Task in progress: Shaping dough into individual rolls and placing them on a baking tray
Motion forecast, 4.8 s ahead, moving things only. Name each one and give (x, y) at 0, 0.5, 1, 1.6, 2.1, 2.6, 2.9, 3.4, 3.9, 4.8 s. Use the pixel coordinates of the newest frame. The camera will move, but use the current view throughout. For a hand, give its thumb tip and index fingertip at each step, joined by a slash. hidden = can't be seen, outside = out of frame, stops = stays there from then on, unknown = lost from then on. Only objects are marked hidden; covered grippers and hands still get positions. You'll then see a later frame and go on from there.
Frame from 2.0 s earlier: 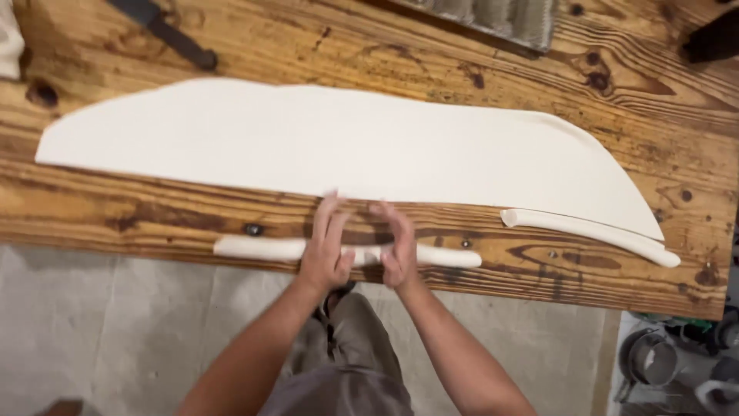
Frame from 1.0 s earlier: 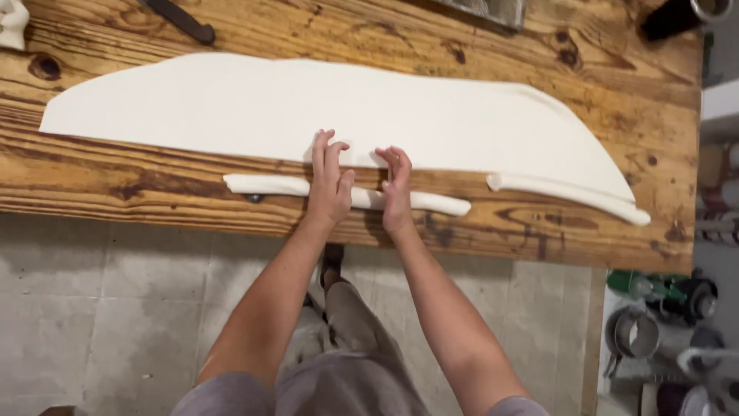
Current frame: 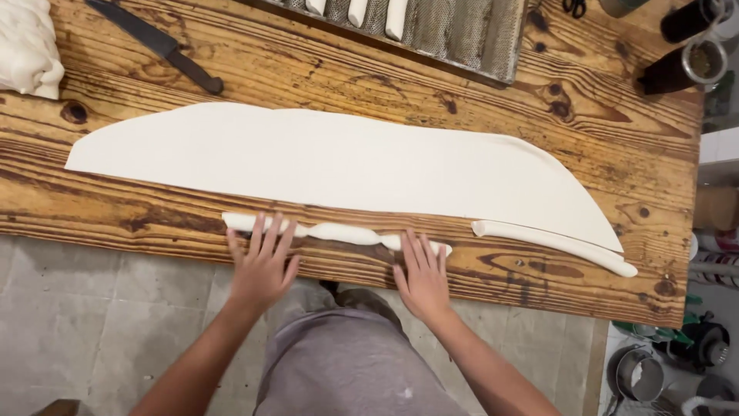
white dough roll: (342, 233) (343, 232) (348, 226) (350, 238) (347, 234) (348, 245) (352, 244) (348, 238) (394, 147) outside
left hand: (301, 257)/(296, 224) (317, 244)/(304, 201) (331, 229)/(333, 193) (359, 273)/(364, 232) (380, 273)/(378, 229) (322, 275)/(321, 243) (332, 259)/(337, 230) (335, 248)/(327, 231) (376, 179)/(364, 165) outside
right hand: (394, 267)/(401, 235) (385, 259)/(393, 225) (383, 240)/(388, 208) (376, 263)/(374, 232) (375, 255)/(375, 225) (382, 273)/(379, 245) (408, 259)/(421, 236) (402, 209)/(393, 197) (448, 58)/(440, 38) outside

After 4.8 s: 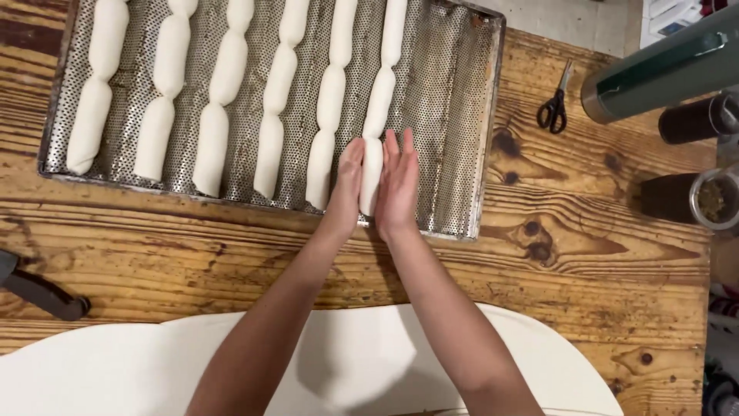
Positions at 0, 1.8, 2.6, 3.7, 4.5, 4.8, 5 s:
white dough roll: (380, 103) (396, 161) stops
white dough roll: outside outside outside (503, 406) outside (490, 412) outside
left hand: (354, 165)/(357, 142) outside/(258, 400) outside outside/(585, 415) outside outside/(500, 411) outside
right hand: (419, 154)/(407, 132) outside outside outside/(596, 410) outside outside/(603, 412) outside

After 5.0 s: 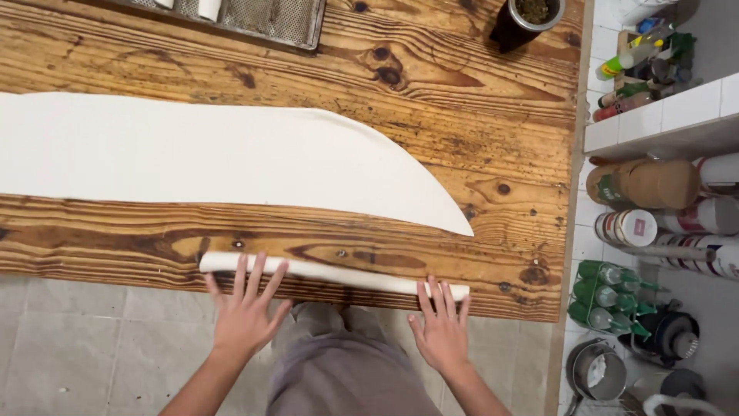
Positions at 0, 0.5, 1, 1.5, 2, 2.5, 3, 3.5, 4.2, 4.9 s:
white dough roll: (335, 275) (334, 259) (346, 221) (341, 268) (336, 270) (331, 275) (334, 276) (331, 285) (330, 265) (329, 257)
left hand: (290, 303)/(288, 266) (262, 263)/(252, 230) (278, 197)/(266, 156) (375, 313)/(384, 280) (340, 310)/(343, 271) (300, 300)/(309, 269) (297, 305)/(292, 268) (313, 260)/(326, 251) (316, 244)/(330, 225) (332, 239)/(338, 219)
right hand: (410, 317)/(418, 284) (417, 280)/(425, 250) (424, 213)/(437, 185) (368, 303)/(378, 267) (378, 312)/(392, 278) (396, 313)/(412, 280) (402, 311)/(410, 280) (387, 266)/(361, 243) (368, 243)/(360, 218) (355, 238)/(357, 210)

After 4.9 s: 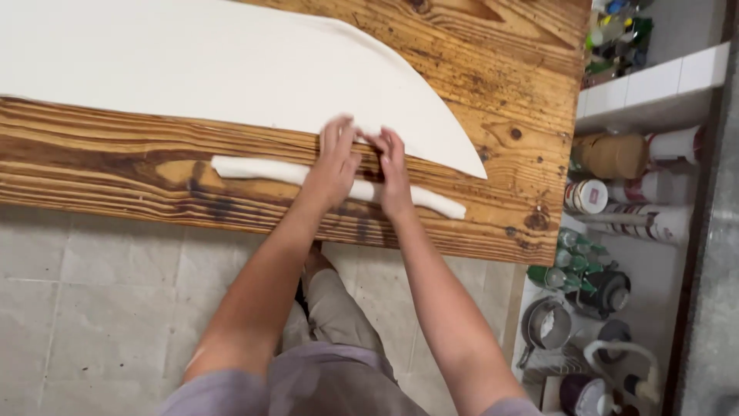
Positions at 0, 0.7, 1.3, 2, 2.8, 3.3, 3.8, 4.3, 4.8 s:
white dough roll: (344, 186) (352, 191) (355, 180) (361, 164) (362, 173) (365, 153) (369, 140) (362, 176) (361, 192)
left hand: (356, 158)/(363, 137) (361, 160)/(362, 140) (362, 147)/(360, 120) (270, 116)/(292, 101) (306, 184)/(287, 135) (350, 127)/(334, 79) (375, 118)/(357, 63) (387, 204)/(406, 168) (351, 225)/(372, 198)
right hand: (384, 157)/(383, 129) (396, 159)/(392, 130) (392, 157)/(404, 124) (449, 176)/(445, 132) (425, 208)/(439, 172) (420, 158)/(431, 122) (406, 172)/(414, 130) (398, 211)/(397, 180) (416, 222)/(426, 186)

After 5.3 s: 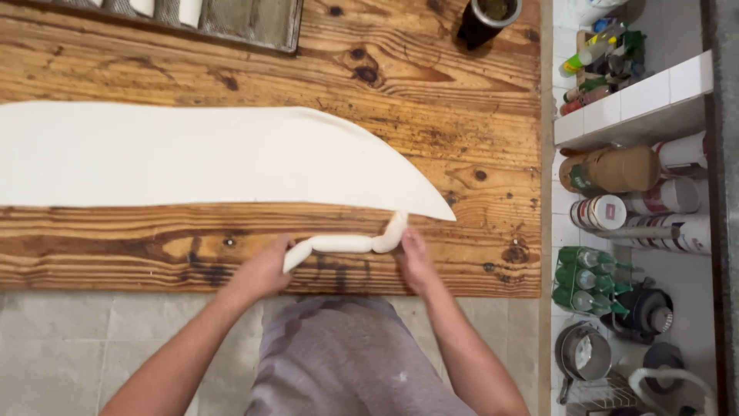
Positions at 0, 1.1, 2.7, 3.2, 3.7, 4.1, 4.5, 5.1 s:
white dough roll: (342, 244) outside outside stops
large flat dough sheet: (139, 156) (139, 156) (139, 156) (139, 156) (139, 156) (139, 156) (139, 156) (112, 148)
left hand: (289, 277)/(293, 248) outside (146, 143)/(154, 129) (153, 227)/(161, 210) (144, 236)/(141, 210) (125, 244)/(130, 218) outside outside
right hand: (404, 232)/(398, 226) outside (374, 114)/(386, 97) unknown

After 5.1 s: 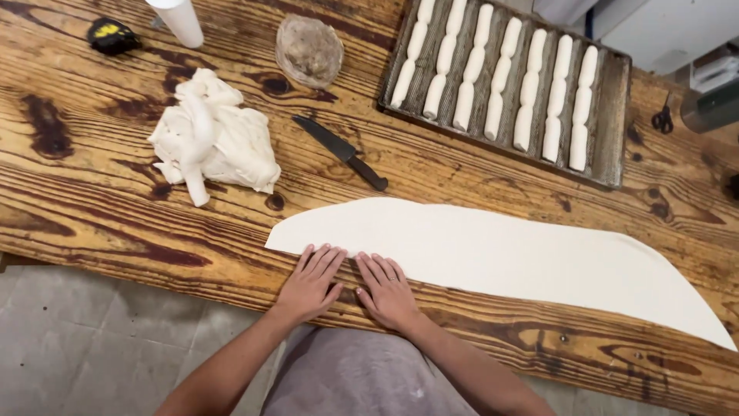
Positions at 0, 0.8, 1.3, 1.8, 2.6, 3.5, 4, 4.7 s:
large flat dough sheet: (491, 251) (490, 248) (488, 247) (489, 244) (510, 246) (520, 244) (518, 239) (492, 241)
left hand: (343, 289)/(346, 253) (301, 229)/(297, 194) (313, 254)/(321, 222) (346, 281)/(365, 254) (406, 277)/(425, 254) (517, 303)/(527, 279) (577, 312)/(593, 289) (591, 304)/(604, 276)
right hand: (357, 291)/(356, 259) (383, 259)/(386, 231) (414, 267)/(423, 238) (434, 292)/(443, 260) (484, 287)/(491, 260) (588, 253)/(605, 231) (588, 304)/(589, 276) (639, 294)/(643, 270)

